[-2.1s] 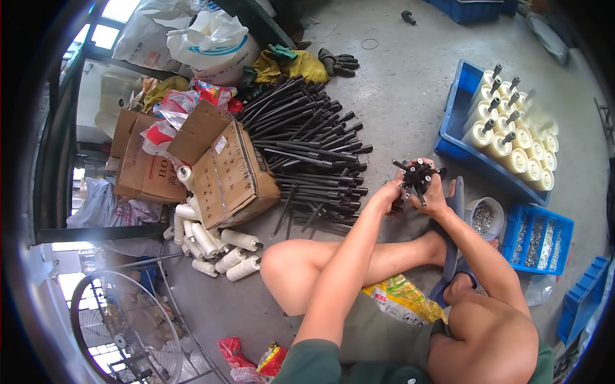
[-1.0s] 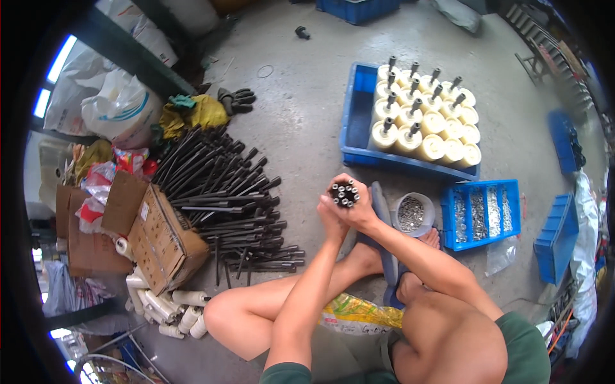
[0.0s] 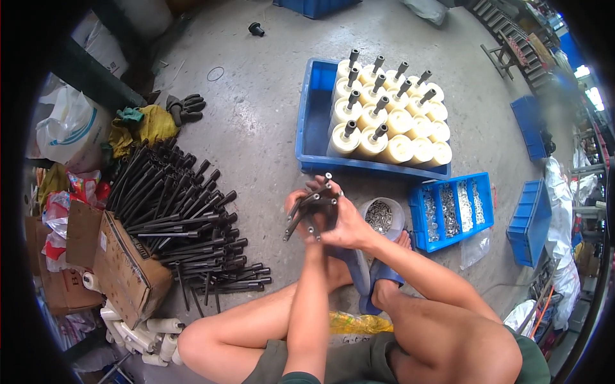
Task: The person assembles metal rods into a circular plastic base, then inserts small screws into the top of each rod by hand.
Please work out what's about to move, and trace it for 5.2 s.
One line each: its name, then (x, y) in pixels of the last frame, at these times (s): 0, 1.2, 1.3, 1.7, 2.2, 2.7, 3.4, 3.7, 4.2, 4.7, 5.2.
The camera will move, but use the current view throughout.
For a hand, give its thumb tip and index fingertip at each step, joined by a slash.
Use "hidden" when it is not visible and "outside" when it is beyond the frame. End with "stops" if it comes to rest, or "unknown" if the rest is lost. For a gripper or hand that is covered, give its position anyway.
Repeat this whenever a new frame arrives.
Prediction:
bundle of black metal rods: (315, 205) (310, 212) (308, 210) (310, 207) (311, 203) (307, 205) (301, 213) (286, 206) (304, 201) (302, 198) (289, 207)
left hand: (323, 202)/(314, 201) (324, 201)/(313, 199) (323, 199)/(312, 198) (325, 200)/(313, 198) (319, 195)/(307, 193) (319, 200)/(307, 197) (302, 199)/(296, 203) (294, 200)/(286, 200) (312, 198)/(304, 197) (314, 202)/(304, 196) (300, 206)/(293, 201)
right hand: (308, 241)/(315, 180) (298, 231)/(304, 187) (298, 233)/(302, 187) (320, 233)/(332, 185) (300, 216)/(307, 187) (319, 237)/(328, 193) (338, 255)/(337, 226) (372, 267)/(372, 252) (372, 257)/(374, 248) (320, 240)/(314, 212) (476, 203)/(477, 203)

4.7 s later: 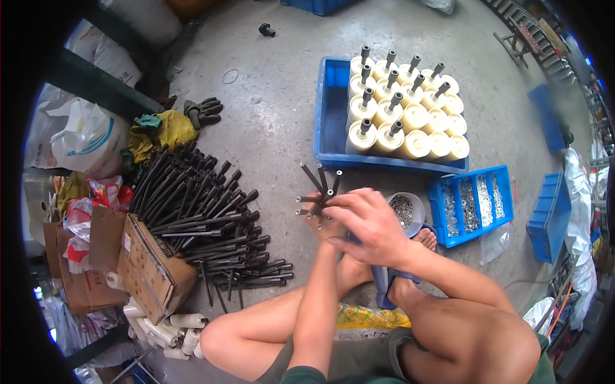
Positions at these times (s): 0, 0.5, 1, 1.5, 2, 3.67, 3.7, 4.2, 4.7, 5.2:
bundle of black metal rods: (320, 197) (308, 206) (312, 213) hidden hidden (350, 208) stops
handful of white washers: hidden hidden hidden (482, 187) (492, 196) (390, 170) (396, 174) (397, 215) (396, 225) (397, 223)
left hand: (332, 200)/(322, 195) (319, 204)/(312, 200) (322, 203)/(316, 200) unknown
right hand: (338, 238)/(331, 212) (492, 196)/(493, 195) (477, 199)/(475, 179) (479, 193)/(480, 182) (493, 195)/(490, 191) (371, 166)/(374, 175) (377, 162)/(378, 175) (393, 194)/(380, 210) (387, 210)/(377, 209) (391, 201)/(379, 212)

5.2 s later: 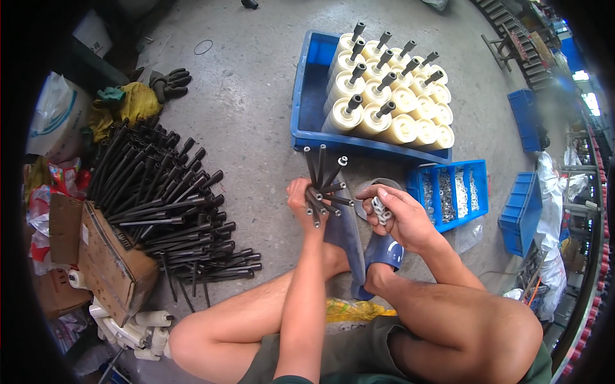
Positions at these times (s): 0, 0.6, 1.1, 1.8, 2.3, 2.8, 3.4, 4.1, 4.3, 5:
handful of white washers: (381, 210) (378, 204) (379, 198) (376, 188) (380, 186) (360, 174) (379, 195) (363, 216) (368, 211) (380, 197)
small white washer: hidden hidden hidden (351, 184) (231, 126) stops
left hand: (329, 188)/(315, 185) (329, 187)/(315, 185) (327, 187)/(315, 185) (331, 187)/(313, 185) (337, 187)/(309, 179) (368, 223)/(329, 186) (337, 197)/(323, 200) (326, 188)/(311, 185) stops
right hand: (377, 186)/(361, 198) (370, 192)/(365, 209) (355, 200)/(353, 194) (359, 179)/(351, 185) (362, 180)/(350, 178) (336, 191)/(348, 184) (370, 175)/(356, 185) (336, 222)/(332, 210) (341, 214)/(340, 200) (377, 191)/(364, 189)

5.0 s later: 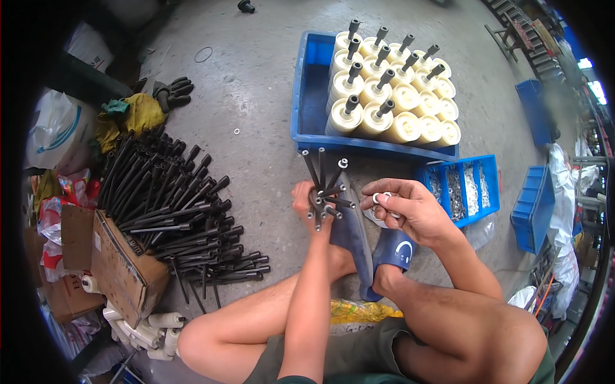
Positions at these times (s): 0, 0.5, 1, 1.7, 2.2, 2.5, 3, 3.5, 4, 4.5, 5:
bundle of black metal rods: (325, 193) (329, 190) (334, 187) (334, 185) (333, 187) (332, 187) (330, 187) (336, 186) (338, 185) (339, 183) (335, 186)
handful of white washers: (381, 200) (338, 191) (336, 177) (347, 209) (351, 196) (353, 190) (350, 184) (351, 180) (356, 204) (340, 178) (326, 203)
right hand: (378, 193)/(366, 192) (326, 191)/(326, 187) (321, 193)/(336, 180) (336, 211)/(329, 205) (331, 214)/(345, 197) (331, 214)/(355, 189) (335, 213)/(359, 187) (336, 187)/(348, 182) (349, 203)/(343, 213) (335, 169)/(335, 176) (314, 208)/(317, 202)

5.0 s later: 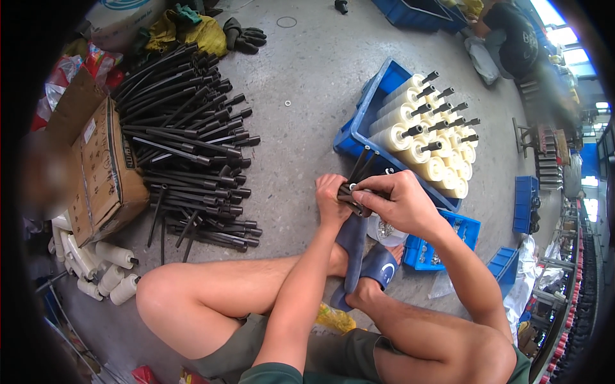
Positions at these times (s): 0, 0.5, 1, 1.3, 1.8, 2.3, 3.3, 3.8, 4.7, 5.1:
bundle of black metal rods: (355, 191) (355, 192) (355, 190) (353, 191) (357, 189) (357, 191) (351, 195) (353, 195) (372, 201) (368, 197)
handful of white washers: (371, 195) (371, 193) (374, 191) (372, 184) (376, 205) (395, 183) (379, 152) hidden hidden hidden
small white washer: (287, 103) (287, 103) (287, 103) (287, 103) (287, 103) (287, 103) (287, 103) (287, 103) (298, 99) (370, 147)
right hand: (361, 195)/(360, 192) (365, 196)/(363, 190) (364, 199)/(365, 191) (364, 188)/(364, 184) (360, 214)/(369, 206) (393, 175)/(381, 186) (374, 152)/(377, 149) (370, 148)/(376, 139) (300, 100)/(303, 94) (379, 152)/(377, 143)

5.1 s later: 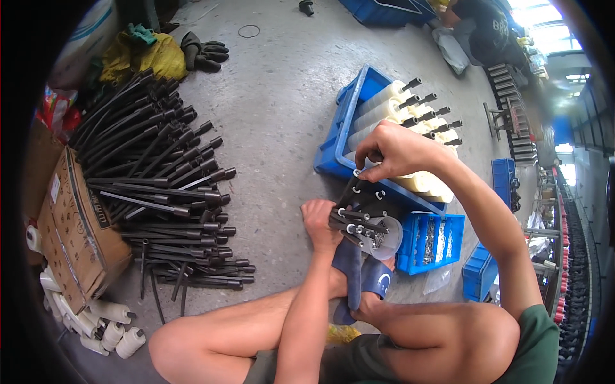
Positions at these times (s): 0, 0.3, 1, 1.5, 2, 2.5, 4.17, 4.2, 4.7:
bundle of black metal rods: (357, 217) (351, 218) (314, 211) (293, 206) (282, 208) (283, 209) (320, 213) (321, 216) (337, 256)
left hand: (350, 207)/(336, 209) (342, 210)/(332, 208) (327, 210)/(316, 211) (310, 208)/(296, 198) (302, 209)/(288, 198) (299, 209)/(295, 205) (324, 215)/(318, 216) (326, 218)/(321, 219) (339, 246)/(331, 242)
right hand: (368, 179)/(364, 167) (363, 179)/(356, 167) (352, 180)/(342, 168) (410, 183)/(411, 172) (442, 236)/(441, 233) (420, 246)/(424, 241) (375, 205)/(374, 193) (374, 208)/(373, 195) (427, 241)/(430, 235)

